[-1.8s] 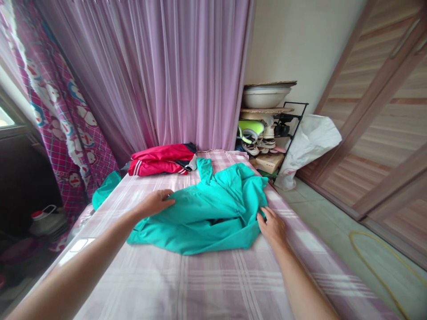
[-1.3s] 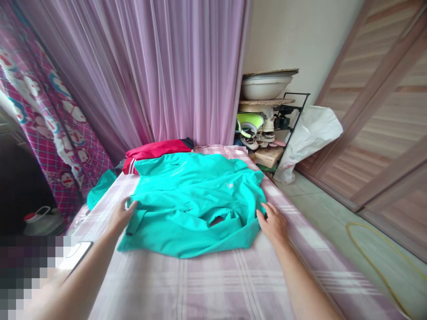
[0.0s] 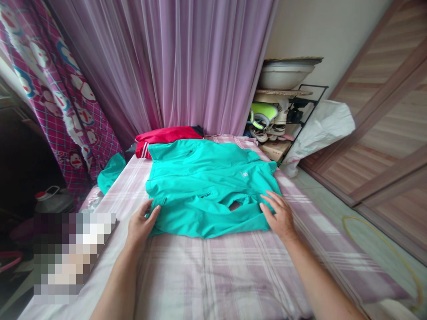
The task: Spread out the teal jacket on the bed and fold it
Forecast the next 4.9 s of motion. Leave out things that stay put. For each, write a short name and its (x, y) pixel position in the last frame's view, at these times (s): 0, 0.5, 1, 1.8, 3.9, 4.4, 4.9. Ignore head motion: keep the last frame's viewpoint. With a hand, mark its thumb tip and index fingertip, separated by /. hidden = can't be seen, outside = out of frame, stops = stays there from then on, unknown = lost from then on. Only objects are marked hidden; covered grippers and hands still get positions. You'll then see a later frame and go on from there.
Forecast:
left hand: (159, 207)/(155, 202) (155, 205)/(159, 204) (173, 231)/(175, 217) (161, 214)/(159, 221) unknown
right hand: (262, 204)/(258, 197) (237, 197)/(236, 198) (257, 178)/(259, 170) (267, 215)/(266, 218) (259, 149)/(260, 149) (239, 183)/(238, 179) (266, 221)/(279, 215)

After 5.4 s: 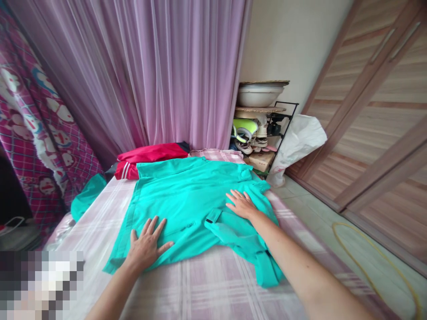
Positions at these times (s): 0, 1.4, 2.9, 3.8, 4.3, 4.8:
left hand: (168, 240)/(164, 220) (151, 214)/(149, 206) (162, 202)/(153, 197) stops
right hand: (230, 201)/(229, 191) (234, 202)/(234, 195) (238, 193)/(240, 186) (243, 192)/(251, 188) (205, 207)/(206, 197) (231, 217)/(230, 206)

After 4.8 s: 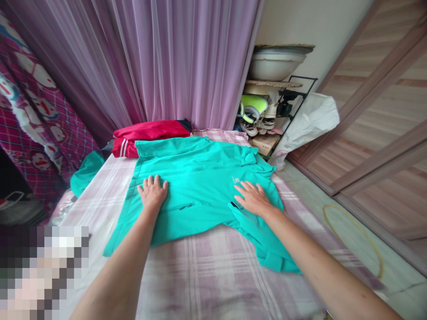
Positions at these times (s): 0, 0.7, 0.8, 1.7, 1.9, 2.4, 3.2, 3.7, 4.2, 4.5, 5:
left hand: (165, 181)/(156, 176) (164, 181)/(156, 176) (165, 181)/(157, 176) (210, 199)/(205, 188) (203, 204)/(198, 192) (148, 205)/(140, 197) (143, 204)/(134, 196) (143, 204)/(134, 198) (154, 200)/(148, 192) (186, 186)/(182, 177) (148, 187)/(141, 181)
right hand: (235, 197)/(234, 187) (194, 215)/(196, 199) (193, 206)/(194, 194) (216, 192)/(215, 184) (217, 192)/(215, 184) (218, 192)/(216, 186) (215, 185)/(216, 177) (222, 177)/(225, 170) (234, 175)/(238, 170) stops

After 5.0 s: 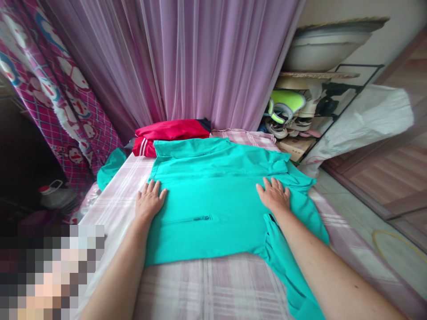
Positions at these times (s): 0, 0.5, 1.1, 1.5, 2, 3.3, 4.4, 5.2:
left hand: (164, 189)/(158, 182) (166, 189)/(159, 181) (165, 189)/(158, 181) (165, 188)/(159, 181) (165, 188)/(159, 180) (204, 205)/(202, 191) (205, 205)/(201, 191) (220, 189)/(211, 177)
right hand: (259, 184)/(265, 179) (259, 184)/(265, 179) (259, 184)/(265, 178) (259, 184)/(265, 177) (264, 182)/(276, 180) (263, 184)/(274, 181) (257, 181)/(259, 174) (257, 182)/(260, 174)

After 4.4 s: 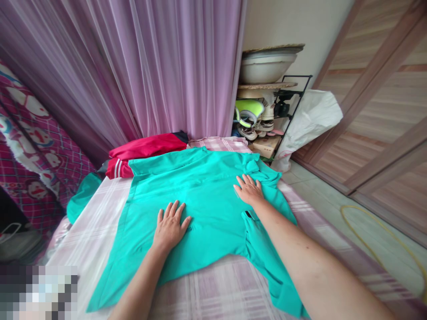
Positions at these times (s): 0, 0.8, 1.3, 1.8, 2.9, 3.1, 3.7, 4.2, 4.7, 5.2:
teal jacket: (199, 204) (203, 202) (202, 203) (202, 204) (203, 201) (203, 202) (201, 205) (206, 197) (206, 188) (203, 205)
left hand: (188, 217)/(183, 204) (201, 198)/(192, 188) (192, 204)/(184, 192) (160, 212)/(154, 202) unknown
right hand: (234, 184)/(236, 177) (235, 185)/(237, 177) (235, 185)/(237, 177) (235, 185)/(237, 177) (191, 199)/(192, 194) (192, 197)/(192, 196) (219, 256)/(209, 227) (218, 211)/(212, 209) (223, 194)/(217, 192) (208, 221)/(214, 226)

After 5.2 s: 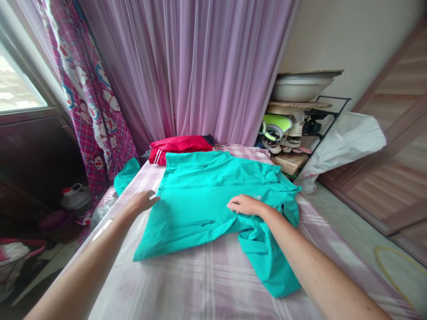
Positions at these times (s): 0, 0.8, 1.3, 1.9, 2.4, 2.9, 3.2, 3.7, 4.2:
teal jacket: (223, 196) (222, 196) (225, 197) (236, 202) (235, 201) (232, 198) (235, 197) (239, 200) (236, 199)
left hand: (160, 200)/(158, 200) (207, 200)/(209, 201) (207, 226)/(208, 203) (230, 229)/(226, 215) (232, 232)/(231, 222) (237, 225)/(238, 218) (233, 212)/(235, 203) (203, 187)/(204, 179) (216, 191)/(218, 188)
right hand: (227, 208)/(231, 215) (206, 183)/(206, 188) (239, 171)/(239, 174) (227, 187)/(226, 169) (227, 170)/(227, 169) (220, 186)/(217, 174) (234, 180)/(227, 173) (235, 181)/(226, 174) (236, 181)/(230, 173)

